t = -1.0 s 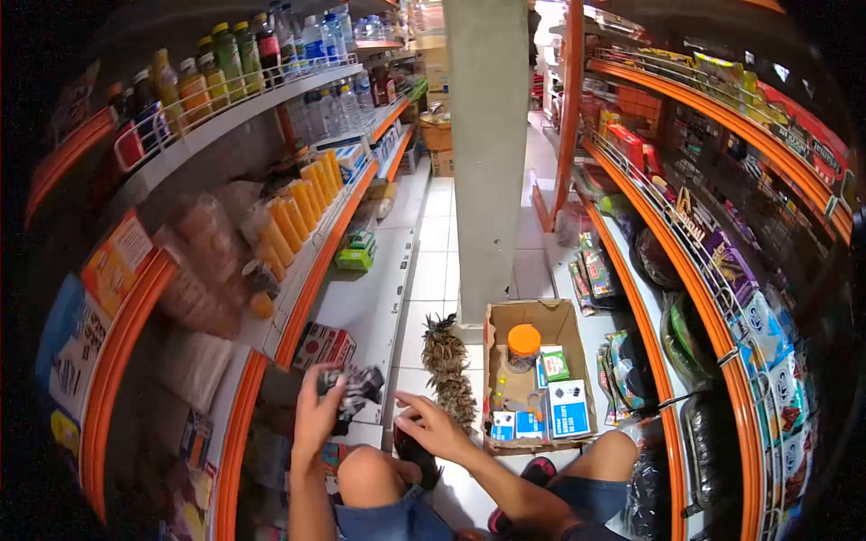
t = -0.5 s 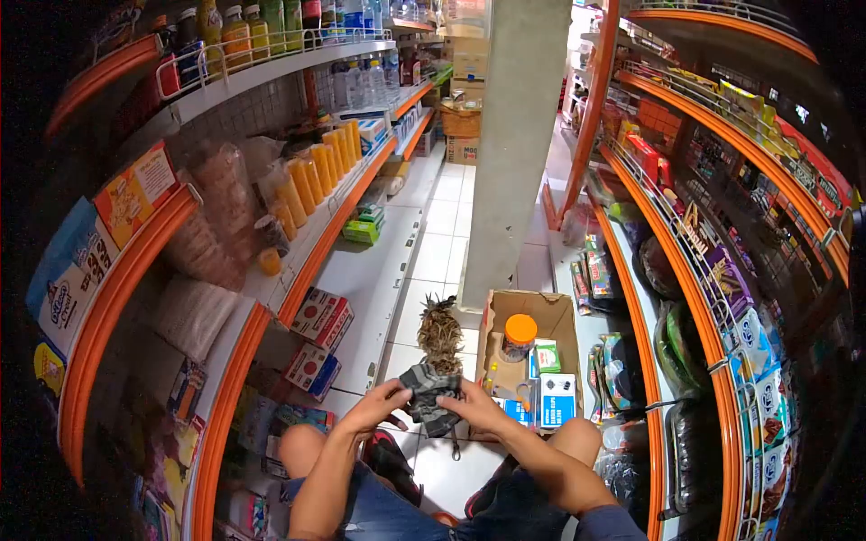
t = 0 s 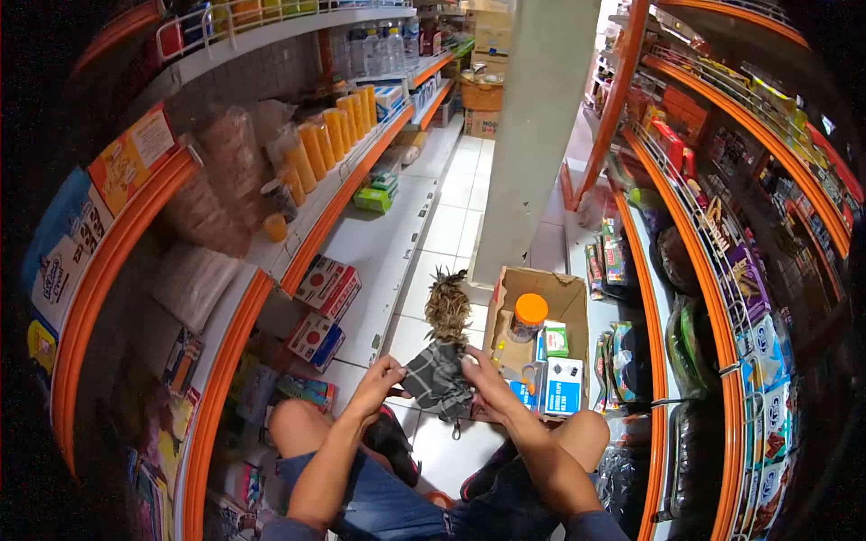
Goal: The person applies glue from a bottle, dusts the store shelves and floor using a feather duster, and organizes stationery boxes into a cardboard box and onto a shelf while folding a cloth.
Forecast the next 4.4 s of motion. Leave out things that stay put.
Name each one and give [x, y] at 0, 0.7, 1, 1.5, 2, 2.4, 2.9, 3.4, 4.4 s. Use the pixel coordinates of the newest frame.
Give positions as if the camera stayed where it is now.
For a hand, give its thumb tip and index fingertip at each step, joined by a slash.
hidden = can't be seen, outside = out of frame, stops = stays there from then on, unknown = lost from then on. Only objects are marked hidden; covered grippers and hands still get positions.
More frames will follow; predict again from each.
dark plaid cloth: [438, 379] [442, 384] [439, 378] [433, 380] [417, 388] [440, 355] [432, 372] [459, 371] [482, 374]
blue, white and red stationery box: [317, 341] [317, 341] [317, 341] [317, 341] [317, 341] [317, 341] [317, 341] [315, 334] [347, 348]
left hand: [404, 371]/[401, 375] [422, 378]/[421, 378] [408, 365]/[414, 371] [396, 360]/[408, 364] [397, 358]/[408, 362] [413, 367]/[421, 369] [404, 361]/[424, 363] [342, 351]/[319, 331] [356, 358]/[337, 331]
right hand: [458, 372]/[458, 364] [459, 372]/[458, 365] [474, 357]/[472, 358] [480, 351]/[486, 344] [433, 385]/[427, 368] [442, 370]/[446, 352] [447, 374]/[441, 363] [469, 361]/[460, 356] [491, 367]/[478, 361]

